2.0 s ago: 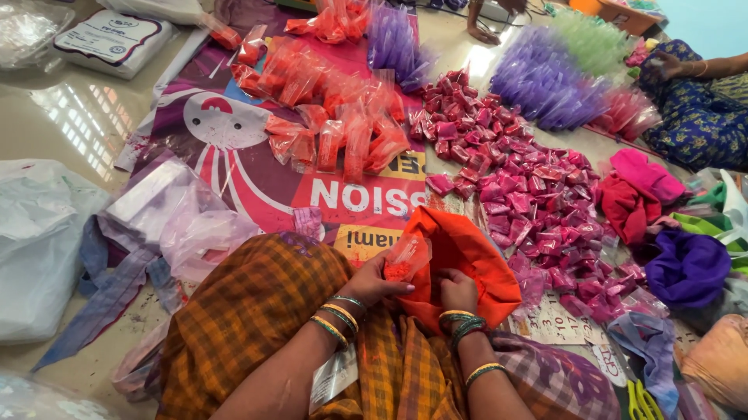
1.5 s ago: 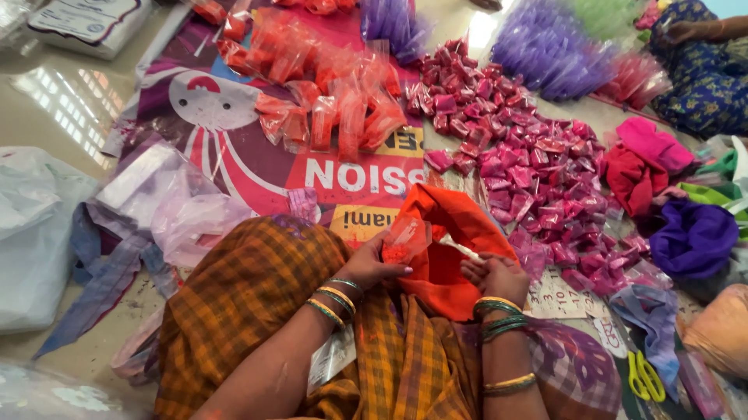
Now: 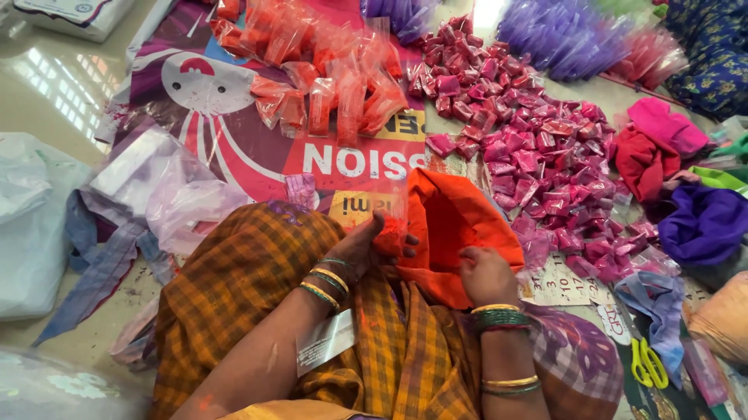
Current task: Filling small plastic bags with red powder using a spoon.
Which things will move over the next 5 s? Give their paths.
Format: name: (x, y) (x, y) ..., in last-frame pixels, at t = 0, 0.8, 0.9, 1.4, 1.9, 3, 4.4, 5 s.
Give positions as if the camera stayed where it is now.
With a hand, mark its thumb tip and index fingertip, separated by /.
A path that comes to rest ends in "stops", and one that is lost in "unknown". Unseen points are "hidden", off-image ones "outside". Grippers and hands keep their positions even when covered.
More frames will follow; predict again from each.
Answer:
small clear plastic bag: (390, 226) (419, 249) (421, 250) (420, 248) (417, 246) (340, 131) (335, 124) (335, 124)
small clear plastic bag: (325, 342) (325, 342) (325, 342) (325, 342) (325, 342) (325, 342) (304, 306) (440, 244)
left hand: (377, 215)/(406, 227) (410, 281)/(421, 250) (409, 283)/(422, 250) (411, 281)/(423, 251) (412, 276)/(423, 248) (326, 145)/(320, 144) (345, 150)/(347, 150) (406, 273)/(412, 273)
right hand: (464, 261)/(463, 251) (436, 263)/(439, 268) (430, 270)/(438, 254) (428, 259)/(432, 244) (440, 249)/(441, 250) (424, 287)/(423, 276) (332, 316)/(318, 302) (443, 249)/(428, 244)

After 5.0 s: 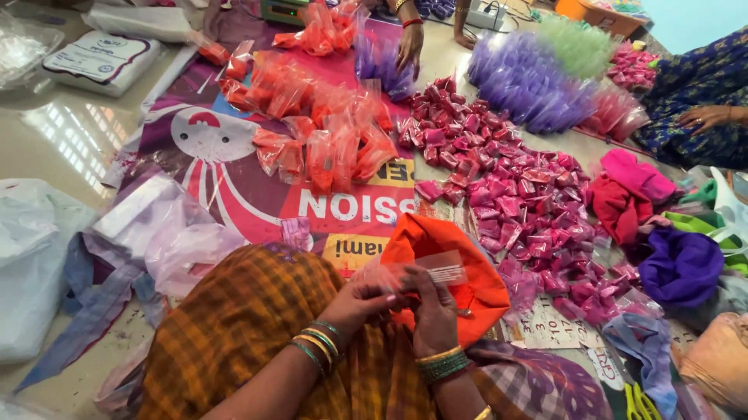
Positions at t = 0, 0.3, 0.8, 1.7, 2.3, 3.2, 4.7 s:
small clear plastic bag: (425, 272) (420, 272) (407, 266) (388, 277) (382, 280) (387, 292) (378, 300)
left hand: (392, 299)/(398, 299) (381, 285)/(385, 283) (369, 267)/(370, 274) (385, 284)/(387, 279) (376, 273)/(382, 275) (383, 286)/(376, 281) (379, 295)/(371, 278)
right hand: (426, 275)/(411, 270) (418, 275)/(409, 268) (430, 272)/(430, 269) (385, 288)/(393, 284) (388, 288)/(386, 283) (395, 284)/(393, 273) (391, 326)/(383, 301)

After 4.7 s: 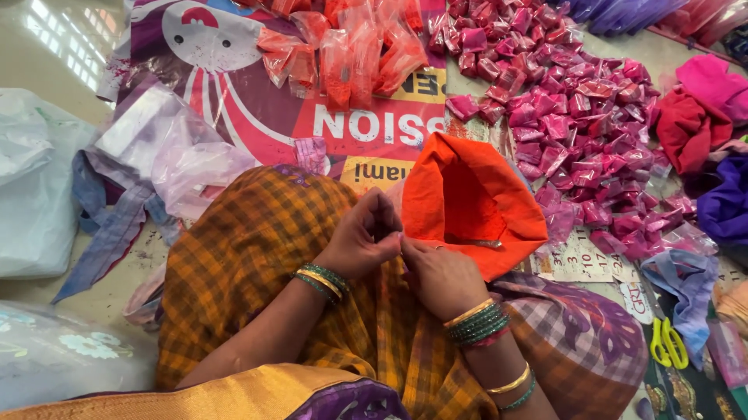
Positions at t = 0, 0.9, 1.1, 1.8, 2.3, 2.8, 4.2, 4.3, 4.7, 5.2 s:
small clear plastic bag: (397, 239) (402, 205) (382, 193) (385, 206) (381, 211) (383, 217) (386, 208) (385, 207) (383, 203) (382, 197)
small metal spoon: (479, 243) (479, 243) (479, 243) (479, 243) (479, 243) (490, 243) hidden hidden (477, 208) (454, 208)
left hand: (400, 237)/(391, 219) (377, 194)/(384, 149) (378, 180)/(348, 145) (373, 184)/(357, 147) (350, 171)/(362, 166) (355, 170)/(361, 168) (361, 165)/(362, 165) (359, 164)/(362, 166) (350, 165)/(366, 174) (341, 163)/(367, 170)
right hand: (412, 269)/(404, 242) (395, 271)/(414, 190) (390, 254)/(379, 215) (401, 261)/(370, 226) (408, 262)/(385, 234) (482, 244)/(498, 235) (499, 209)/(507, 213) (495, 211)/(507, 217) (508, 215)/(523, 222) (497, 216)/(513, 224)

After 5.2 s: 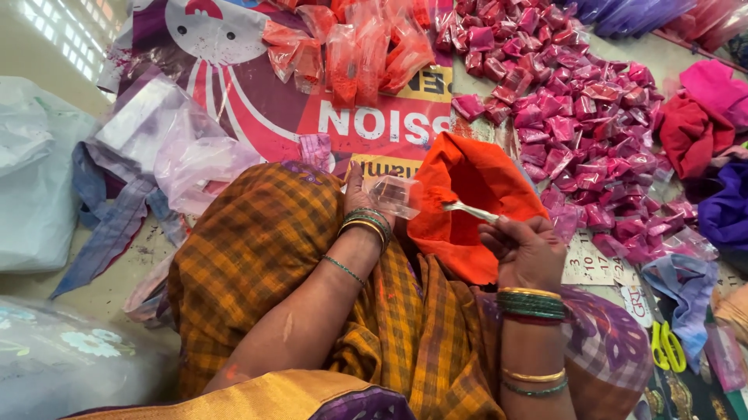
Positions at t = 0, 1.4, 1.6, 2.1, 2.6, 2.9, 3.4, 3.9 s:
small clear plastic bag: (390, 196) (396, 214) (396, 213) (393, 205) (395, 203) (391, 198) (394, 207) (395, 209)
small metal spoon: (467, 209) hidden hidden (494, 218) (450, 212) (400, 216) (489, 208) hidden
left hand: (351, 162)/(375, 170) (357, 171)/(376, 178) (359, 173)/(372, 179) (351, 171)/(370, 175) (345, 175)/(369, 173) (344, 181)/(367, 175) (359, 173)/(382, 179) (368, 173)/(390, 176)
right hand: (508, 218)/(524, 225) (487, 229)/(499, 228) (488, 228)/(499, 229) (531, 228)/(542, 233) (489, 215)/(499, 222) (416, 238)/(421, 241) (501, 209)/(510, 219) (462, 225)/(469, 228)

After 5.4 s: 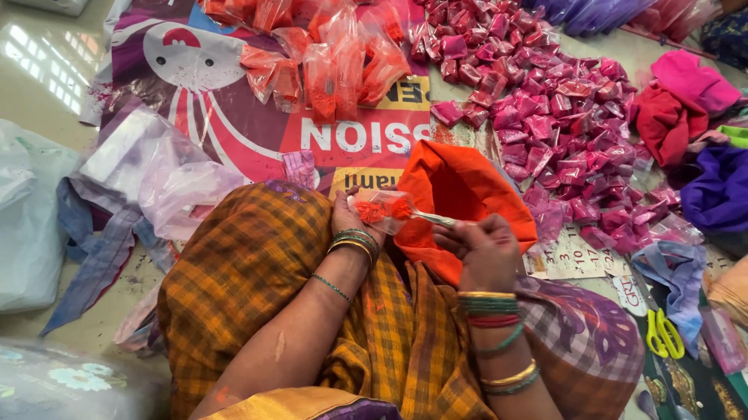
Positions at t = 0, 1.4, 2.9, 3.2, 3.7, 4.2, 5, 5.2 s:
small metal spoon: (428, 217) hidden (389, 217) (382, 232) (426, 217) (446, 225) (467, 233) (473, 226)
left hand: (337, 191)/(357, 186) (346, 196)/(355, 187) (345, 188)/(365, 183) (357, 182)/(383, 181) (342, 179)/(361, 173) (346, 187)/(371, 187) stops
right hand: (462, 222)/(475, 228) (457, 230)/(464, 230) (402, 234)/(396, 230) (406, 246)/(402, 243) (444, 234)/(452, 238) (461, 225)/(467, 224) (483, 233)/(490, 236) (504, 232)/(512, 235)

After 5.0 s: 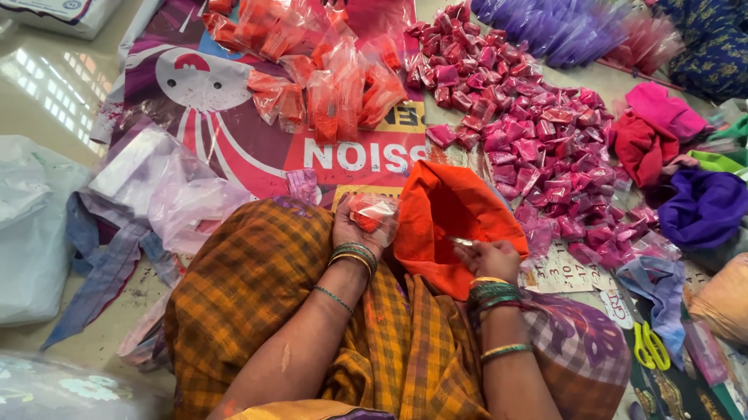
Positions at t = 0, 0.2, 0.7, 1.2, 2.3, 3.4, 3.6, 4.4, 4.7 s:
small clear plastic bag: (372, 212) (370, 214) (372, 213) (372, 214) (373, 215) (451, 228) (451, 229) (441, 234) (440, 239)
small metal spoon: (463, 243) (469, 235) (476, 232) (475, 229) (380, 228) (464, 251) (464, 251) (464, 251) hidden
left hand: (345, 194)/(370, 194) (347, 196)/(372, 193) (341, 204)/(378, 194) (338, 203)/(377, 194) (347, 204)/(385, 198) (408, 222)/(424, 218) (418, 235)/(422, 230) (411, 226)/(417, 224) (414, 229)/(424, 227)
right hand: (477, 242)/(485, 245) (498, 240)/(505, 244) (510, 237)/(519, 242) (508, 237)/(519, 239) (398, 259)/(395, 257) (485, 213)/(483, 212) (481, 214)/(484, 218) (457, 237)/(463, 232) (461, 237)/(458, 233)

